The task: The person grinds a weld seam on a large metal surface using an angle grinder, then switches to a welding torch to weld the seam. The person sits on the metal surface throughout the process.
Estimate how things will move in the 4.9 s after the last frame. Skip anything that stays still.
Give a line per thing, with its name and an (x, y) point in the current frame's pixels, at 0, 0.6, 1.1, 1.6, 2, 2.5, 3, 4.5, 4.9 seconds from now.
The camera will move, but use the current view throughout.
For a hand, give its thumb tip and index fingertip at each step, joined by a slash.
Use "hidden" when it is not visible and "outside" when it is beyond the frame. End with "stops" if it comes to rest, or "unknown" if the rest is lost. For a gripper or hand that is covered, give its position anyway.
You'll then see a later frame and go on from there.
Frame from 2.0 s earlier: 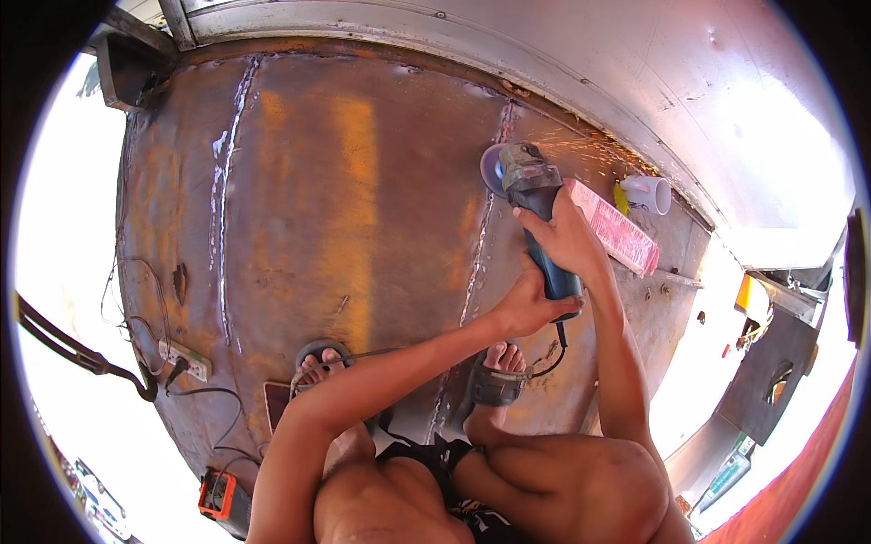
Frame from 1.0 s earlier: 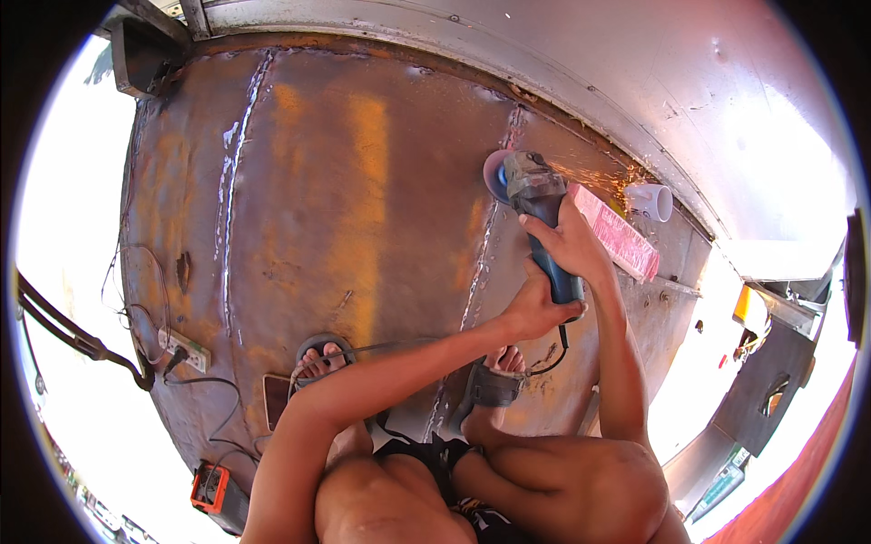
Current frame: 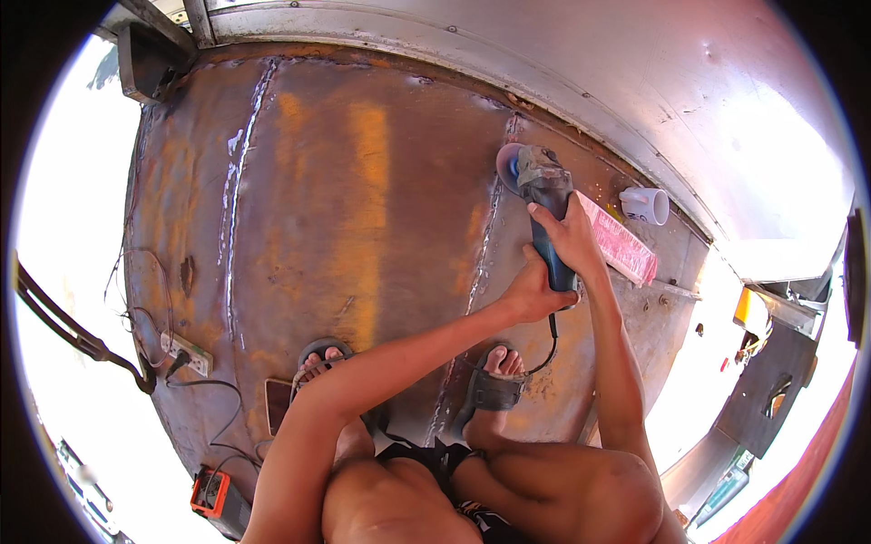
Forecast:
blue and grey angle grinder: (548, 212) (544, 264) (531, 246) (529, 243) (522, 247) (527, 256) (524, 239) (509, 317) (545, 247)
left hand: (579, 299)/(543, 250) (569, 357)/(540, 293) (562, 340)/(526, 281) (564, 335)/(527, 282) (556, 334)/(519, 281) (563, 343)/(525, 291) (560, 334)/(527, 278) (549, 401)/(513, 345) (467, 366)/(452, 320)
right hand: (535, 209)/(556, 200) (531, 257)/(556, 249) (520, 239)/(546, 236) (519, 234)/(546, 232) (509, 239)/(533, 226) (515, 251)/(537, 227) (512, 234)/(538, 221) (500, 322)/(525, 297) (535, 256)/(542, 225)

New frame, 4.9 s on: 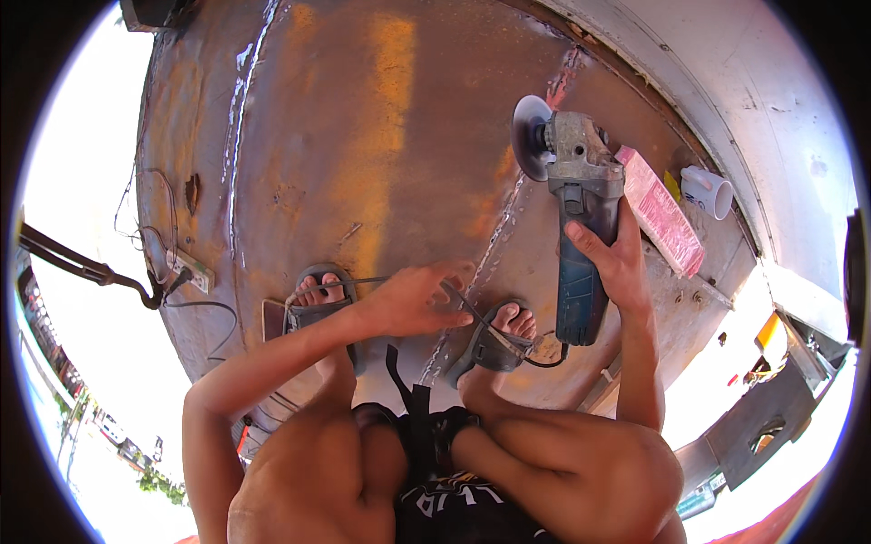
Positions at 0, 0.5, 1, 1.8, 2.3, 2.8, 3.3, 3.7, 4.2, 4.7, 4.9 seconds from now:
blue and grey angle grinder: (585, 211) (430, 122) (344, 166) (313, 490) (312, 525) (343, 491) (352, 473) (353, 467) (350, 473) stops
left hand: (468, 322)/(466, 266) (256, 449)/(241, 432) (366, 513)/(353, 512) (434, 488)/(427, 482) (395, 531)/(392, 527) (341, 500)/(344, 481) (337, 477)/(344, 465) (335, 473)/(348, 457) (330, 477)/(345, 466) (333, 487)/(345, 477) (333, 486)/(343, 471)
right hand: (571, 220)/(589, 185) (425, 163)/(417, 117) (346, 208)/(325, 144) (326, 496)/(305, 480) (323, 528)/(302, 519) (350, 495)/(336, 488) (360, 478)/(345, 474) (360, 472)/(344, 467) (359, 480)/(346, 475) stops

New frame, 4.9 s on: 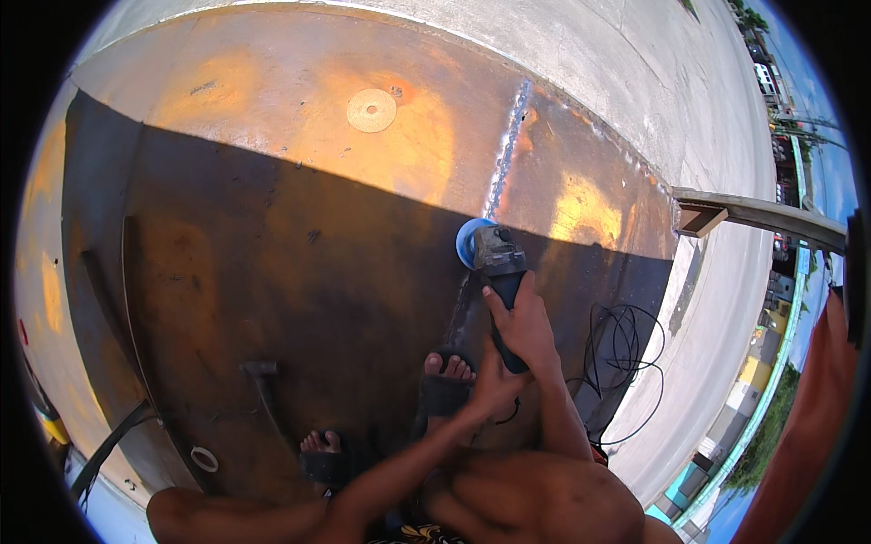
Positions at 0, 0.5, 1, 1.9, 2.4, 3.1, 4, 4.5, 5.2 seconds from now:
blue and grey angle grinder: (505, 288) (511, 304) (522, 288) (554, 260) (554, 216) (540, 216) (547, 212) (554, 214) (533, 273)
left hand: (543, 371)/(507, 325) (554, 377)/(520, 339) (560, 367)/(524, 321) (572, 346)/(542, 303) (587, 289)/(552, 238) (587, 280)/(562, 240) (592, 279)/(562, 236) (591, 284)/(561, 236) (581, 318)/(564, 284)
right hand: (488, 292)/(519, 282) (498, 303)/(527, 294) (508, 286)/(534, 281) (537, 271)/(553, 260) (537, 226)/(561, 207) (532, 227)/(554, 202) (537, 225)/(558, 194) (543, 227)/(570, 199) (528, 289)/(544, 248)

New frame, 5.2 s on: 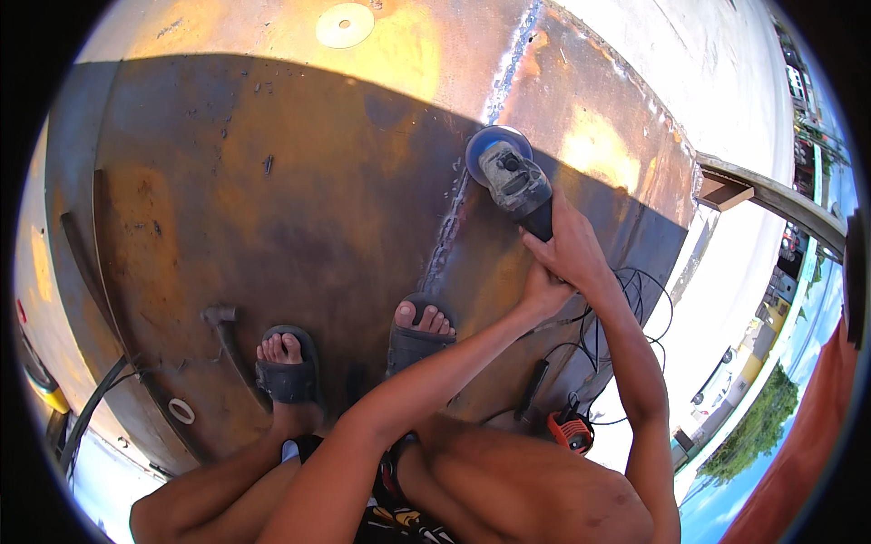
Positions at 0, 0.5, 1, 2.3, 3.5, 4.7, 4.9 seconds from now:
blue and grey angle grinder: (533, 215) (513, 246) (542, 166) (583, 76) (601, 142) (535, 108) (533, 106)
left hand: (585, 275)/(569, 233) (568, 301)/(550, 260) (587, 238)/(573, 191) (612, 154)/(591, 117) (359, 211)/(356, 154) (541, 201)/(521, 158) (541, 202)/(520, 155)
right hand: (525, 233)/(549, 187) (505, 264)/(534, 215) (532, 182)/(564, 153) (572, 78)/(598, 72) (590, 133)/(598, 126) (525, 76)/(543, 109) (524, 74)/(545, 107)

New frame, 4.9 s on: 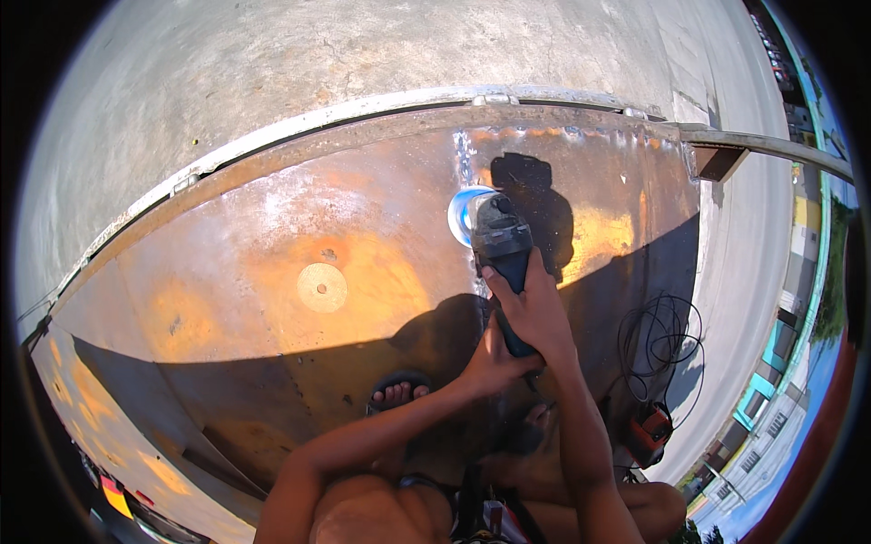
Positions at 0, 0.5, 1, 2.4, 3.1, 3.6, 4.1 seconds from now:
blue and grey angle grinder: (508, 267) (505, 261) (502, 250) (513, 266) (502, 194) (503, 192) (522, 314)
left hand: (544, 359)/(517, 302) (539, 356)/(514, 298) (539, 348)/(519, 291) (549, 351)/(527, 295) (548, 290)/(529, 239) (554, 289)/(529, 239) (539, 403)/(520, 340)
right hand: (487, 267)/(518, 258) (487, 266)/(518, 249) (485, 261)/(523, 239) (492, 264)/(521, 250) (477, 200)/(517, 190) (482, 196)/(518, 190) (506, 318)/(528, 312)

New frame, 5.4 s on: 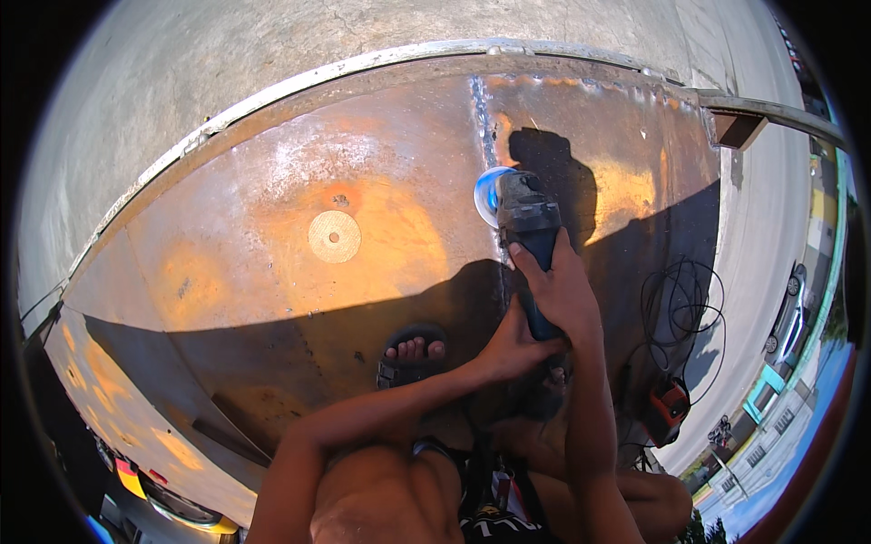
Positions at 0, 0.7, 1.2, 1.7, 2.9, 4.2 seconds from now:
blue and grey angle grinder: (535, 248) (534, 294) (526, 263) (528, 261) (532, 269) (538, 259)
left hand: (566, 343)/(540, 287) (559, 385)/(536, 318) (561, 361)/(535, 297) (562, 354)/(539, 292) (567, 355)/(544, 296) (578, 351)/(555, 296)
right hand: (515, 248)/(543, 240) (517, 294)/(538, 288) (509, 268)/(535, 263) (509, 263)/(539, 255) (514, 264)/(542, 259) (519, 260)/(547, 251)

